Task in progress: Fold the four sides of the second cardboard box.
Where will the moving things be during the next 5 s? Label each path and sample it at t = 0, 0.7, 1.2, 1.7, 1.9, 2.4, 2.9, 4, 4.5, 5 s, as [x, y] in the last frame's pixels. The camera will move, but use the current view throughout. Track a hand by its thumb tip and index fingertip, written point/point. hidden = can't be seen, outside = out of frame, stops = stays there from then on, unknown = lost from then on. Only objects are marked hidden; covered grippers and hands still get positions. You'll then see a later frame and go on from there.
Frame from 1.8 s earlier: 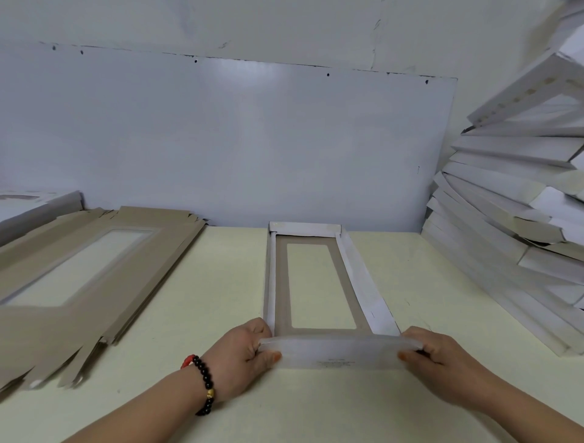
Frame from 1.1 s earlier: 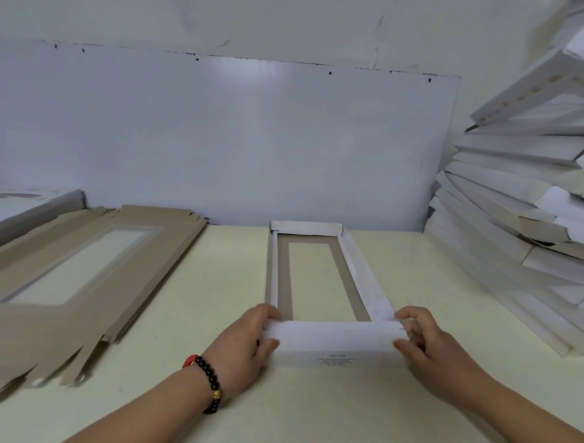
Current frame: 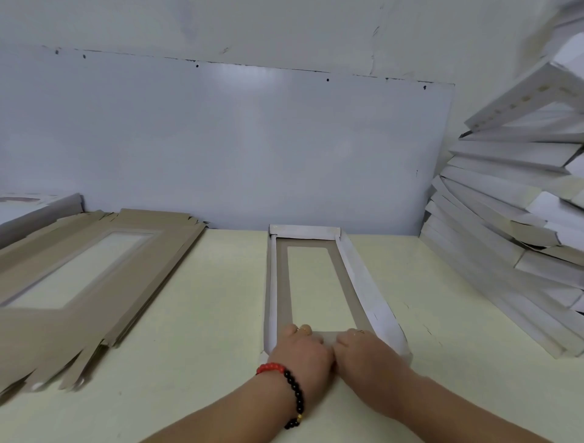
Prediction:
left hand: [316, 351]/[317, 351] [281, 345]/[280, 346] [277, 358]/[275, 349] [263, 338]/[289, 323] [259, 334]/[284, 322] [263, 340]/[282, 335] [260, 342]/[273, 345] [259, 342]/[274, 345] [259, 348]/[276, 346] [266, 360]/[266, 350]
right hand: [348, 385]/[355, 387] [372, 354]/[378, 353] [381, 355]/[380, 350] [381, 351]/[375, 346] stops

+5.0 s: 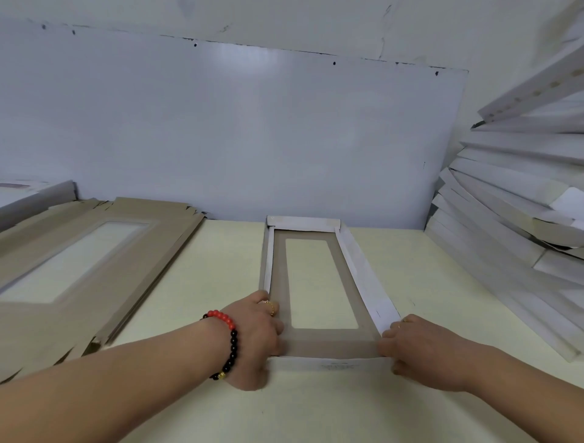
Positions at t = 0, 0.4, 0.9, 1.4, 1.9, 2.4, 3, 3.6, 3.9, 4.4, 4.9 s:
left hand: [268, 361]/[267, 349] [271, 364]/[254, 349] [273, 352]/[267, 341] [312, 358]/[314, 350] [321, 361]/[335, 352] [320, 359]/[336, 349] [322, 360]/[336, 348] [321, 360]/[341, 352] [320, 357]/[347, 351] [320, 359]/[345, 353] [319, 361]/[348, 358]
right hand: [387, 353]/[379, 349] [385, 352]/[375, 345] [387, 352]/[378, 346] [365, 360]/[361, 351] [355, 347]/[341, 347] [361, 355]/[355, 355] [371, 359]/[360, 362] [369, 367]/[359, 367] [384, 374]/[366, 374] [351, 361]/[369, 370] [375, 349]/[364, 372]

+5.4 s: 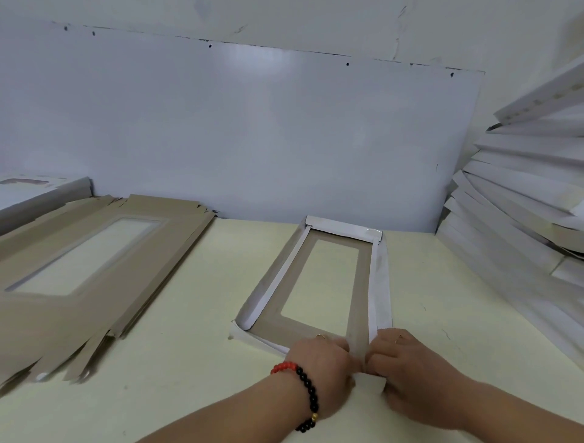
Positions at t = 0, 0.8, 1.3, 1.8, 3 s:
white folded cardboard box with window: [322, 288] [317, 289] [306, 286] [326, 291] [334, 299]
left hand: [349, 368]/[357, 365] [307, 369]/[294, 305] [317, 375]/[323, 358] [308, 393]/[294, 379] [227, 342]/[230, 327]
right hand: [395, 389]/[379, 389] [397, 387]/[384, 381] [318, 369]/[312, 358] [312, 360]/[314, 355] [458, 362]/[449, 353]

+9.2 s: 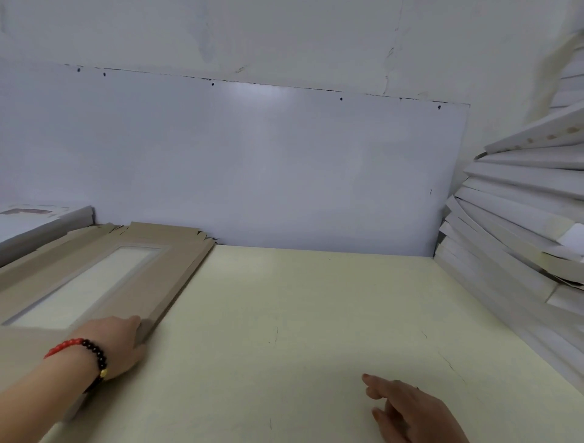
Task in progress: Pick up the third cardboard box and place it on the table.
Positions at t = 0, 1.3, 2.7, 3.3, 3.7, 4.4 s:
flat brown cardboard box blank with window: [87, 287] [88, 285] [86, 284] [90, 285] [90, 275] [109, 289]
left hand: [151, 327]/[145, 320] [116, 312]/[115, 312] [130, 288]/[109, 301] [123, 308]/[121, 310] [134, 274]/[134, 274] [161, 299]/[147, 324]

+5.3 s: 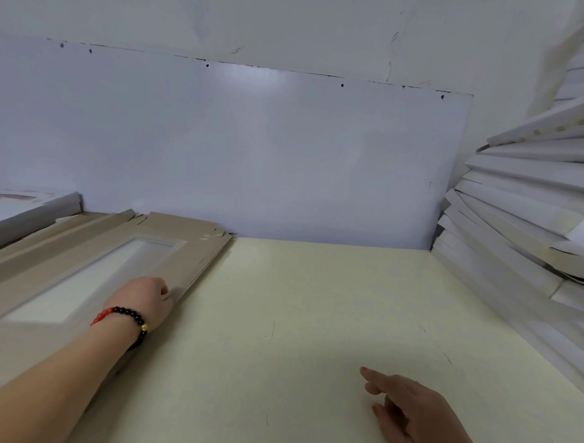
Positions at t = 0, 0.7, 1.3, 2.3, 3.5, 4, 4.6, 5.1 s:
flat brown cardboard box blank with window: [99, 278] [100, 277] [117, 277] [109, 278] [88, 279] [81, 275] [80, 274] [149, 205]
left hand: [171, 289]/[164, 290] [141, 294]/[140, 297] [165, 301]/[173, 300] [179, 295]/[173, 294] [176, 294]/[159, 297] [135, 276]/[140, 256] [112, 280]/[114, 278] [145, 186]/[160, 182]
right hand: [380, 429]/[358, 385] [378, 431]/[356, 378] [379, 431]/[356, 385] [380, 433]/[355, 392] [380, 438]/[358, 395] stops

